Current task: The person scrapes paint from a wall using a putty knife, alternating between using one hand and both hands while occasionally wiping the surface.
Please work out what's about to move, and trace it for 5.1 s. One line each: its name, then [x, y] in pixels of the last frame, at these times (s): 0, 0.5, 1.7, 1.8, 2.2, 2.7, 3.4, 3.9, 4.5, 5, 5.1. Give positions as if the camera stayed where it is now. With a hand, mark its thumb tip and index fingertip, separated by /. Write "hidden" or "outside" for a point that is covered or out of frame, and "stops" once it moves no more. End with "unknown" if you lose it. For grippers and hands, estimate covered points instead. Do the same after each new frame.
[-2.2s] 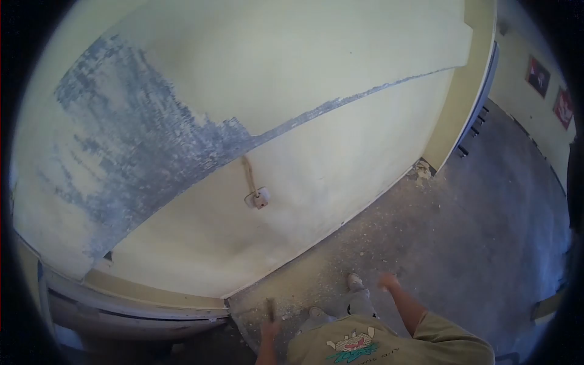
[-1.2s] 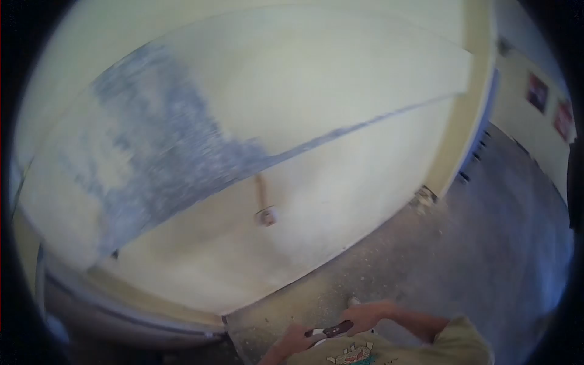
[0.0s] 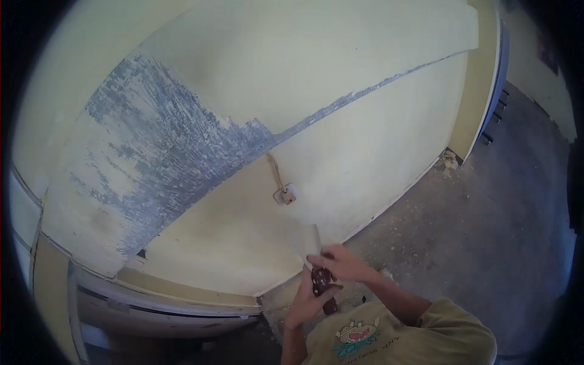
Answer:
putty knife with dark red handle: [318, 268] [291, 190] [283, 177] [283, 177] [284, 179] [287, 179] [285, 177] [286, 177] [282, 170] [284, 172] [286, 173]
left hand: [331, 280]/[318, 257] [301, 212]/[284, 190] [286, 176]/[291, 180] [286, 176]/[289, 179] [283, 179]/[286, 180] [286, 186]/[288, 181] [298, 189]/[306, 192] [297, 191]/[306, 194] [297, 189]/[305, 194] [298, 186]/[307, 191] [296, 183]/[305, 188]
right hand: [311, 261]/[313, 264] [290, 155]/[288, 162] [301, 204]/[297, 195] [303, 194]/[300, 188] [291, 168]/[290, 172] [281, 156]/[289, 168] [275, 140]/[282, 159] [273, 135]/[283, 157] [270, 129]/[281, 151] [271, 132]/[281, 154] [269, 128]/[280, 150]

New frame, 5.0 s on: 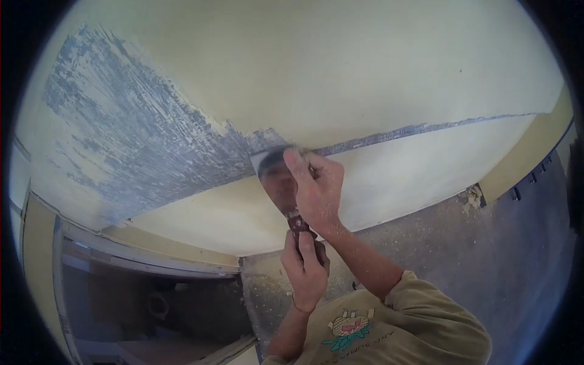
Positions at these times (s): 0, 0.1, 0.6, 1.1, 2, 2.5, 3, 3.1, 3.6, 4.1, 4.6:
putty knife with dark red handle: [293, 213] [296, 218] [293, 215] [293, 220] [292, 213] [293, 215] [297, 221] [291, 210] [293, 210] [297, 210] [290, 200]
left hand: [305, 233]/[315, 239] [305, 229]/[314, 235] [303, 230]/[314, 238] [301, 236]/[313, 243] [305, 235]/[316, 244] [304, 236]/[316, 246] [301, 230]/[316, 239] [300, 230]/[315, 240] [305, 233]/[318, 244] [303, 230]/[321, 233] [303, 226]/[317, 219]
right hand: [292, 153]/[297, 187] [290, 148]/[296, 184] [292, 149]/[297, 187] [294, 169]/[293, 191] [293, 155]/[300, 184] [291, 155]/[300, 185] [289, 148]/[301, 178] [288, 147]/[302, 178] [288, 149]/[304, 179] [301, 187]/[302, 200] [286, 177]/[292, 185]

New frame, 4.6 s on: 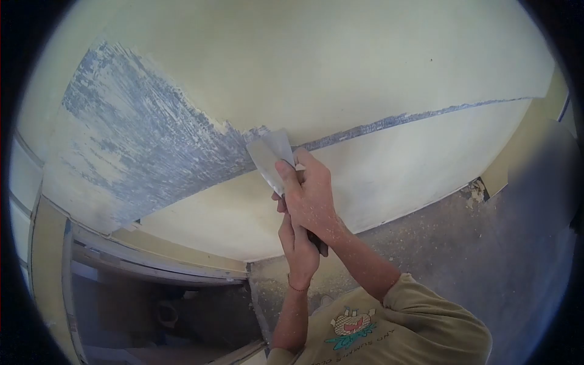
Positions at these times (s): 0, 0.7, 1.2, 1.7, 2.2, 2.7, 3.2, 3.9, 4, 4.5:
putty knife with dark red handle: [284, 189] [297, 203] [293, 197] [289, 200] [289, 198] [295, 200] [295, 198] [293, 199] [290, 189] [297, 294]
left hand: [297, 213]/[311, 207] [306, 222]/[318, 219] [306, 219]/[320, 219] [305, 219]/[321, 221] [304, 216]/[322, 222] [306, 217]/[323, 222] [307, 212]/[328, 220] [304, 210]/[324, 212] [305, 210]/[325, 217] [302, 293]/[300, 305]
right hand: [278, 168]/[284, 175] [295, 178]/[286, 181] [289, 169]/[289, 179] [285, 168]/[286, 180] [287, 163]/[285, 176] [286, 161]/[286, 175] [281, 155]/[284, 175] [278, 154]/[279, 171] [279, 154]/[281, 171] [385, 269]/[387, 262]

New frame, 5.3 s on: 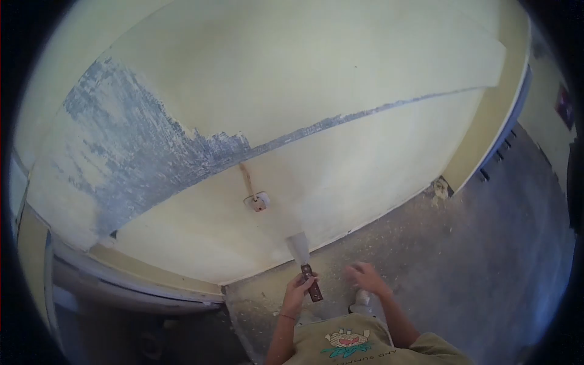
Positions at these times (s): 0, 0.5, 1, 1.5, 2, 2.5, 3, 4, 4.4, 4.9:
putty knife with dark red handle: [306, 266] [323, 217] [285, 189] [284, 188] [280, 185] [275, 180] [277, 178] [280, 177] [281, 182] [277, 177]
left hand: [310, 277]/[312, 273] [335, 236]/[336, 231] [296, 206]/[305, 207] [297, 202]/[306, 207] [294, 198]/[304, 199] [291, 194]/[302, 194] [294, 193]/[305, 194] [298, 194]/[312, 194] [297, 194]/[313, 196] [289, 188]/[307, 192]
right hand: [348, 269]/[348, 272] [315, 201]/[316, 202] [270, 159]/[273, 164] [266, 149]/[271, 157] [259, 146]/[264, 152] [255, 141]/[261, 149] [261, 144]/[264, 147] [264, 144]/[267, 149] [262, 144]/[267, 150] [257, 138]/[261, 146]

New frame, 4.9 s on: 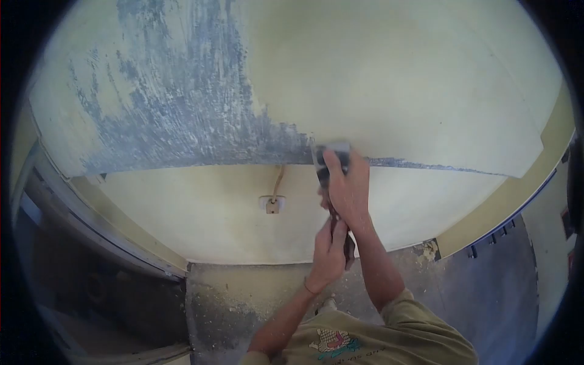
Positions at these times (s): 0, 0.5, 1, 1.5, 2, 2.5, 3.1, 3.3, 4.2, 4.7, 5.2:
putty knife with dark red handle: [330, 199] [335, 204] [326, 248] [258, 306] [281, 294] [301, 290] [315, 303] [322, 295] [256, 59] [239, 51] [260, 67]
left hand: [339, 216]/[351, 225] [344, 219]/[355, 226] [332, 259]/[338, 270] [262, 312]/[261, 316] [283, 308]/[283, 303] [285, 312]/[282, 303] [225, 92]/[185, 46] [227, 46]/[182, 1] [201, 20]/[218, 43] [195, 20]/[212, 48] [281, 19]/[253, 28]
right hand: [329, 149]/[327, 158] [331, 155]/[330, 162] [317, 219]/[320, 219] [321, 303]/[331, 304] [285, 297]/[290, 301] [296, 286]/[294, 288] [308, 296]/[307, 295] [317, 294]/[317, 295] [223, 14]/[234, 12] [245, 138]/[259, 50] [267, 121]/[281, 62]

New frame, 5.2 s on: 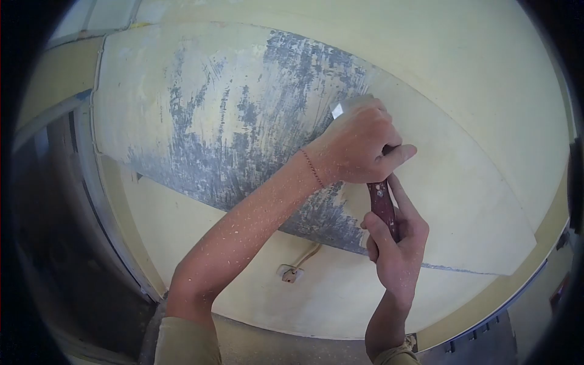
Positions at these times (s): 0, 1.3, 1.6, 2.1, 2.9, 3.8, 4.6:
putty knife with dark red handle: [375, 182] [367, 185] [371, 185] [371, 180] [370, 170] [353, 210] [332, 214]
left hand: [399, 155]/[381, 153] [381, 157]/[362, 144] [382, 153]/[362, 142] [388, 152]/[366, 139] [378, 139]/[360, 124] [366, 178]/[349, 168] [352, 188]/[335, 176]
right hand: [371, 221]/[384, 181] [364, 236]/[357, 229] [377, 227]/[364, 229] [376, 222]/[366, 219] [375, 222]/[365, 216] [354, 247]/[346, 243] [331, 251]/[321, 251]

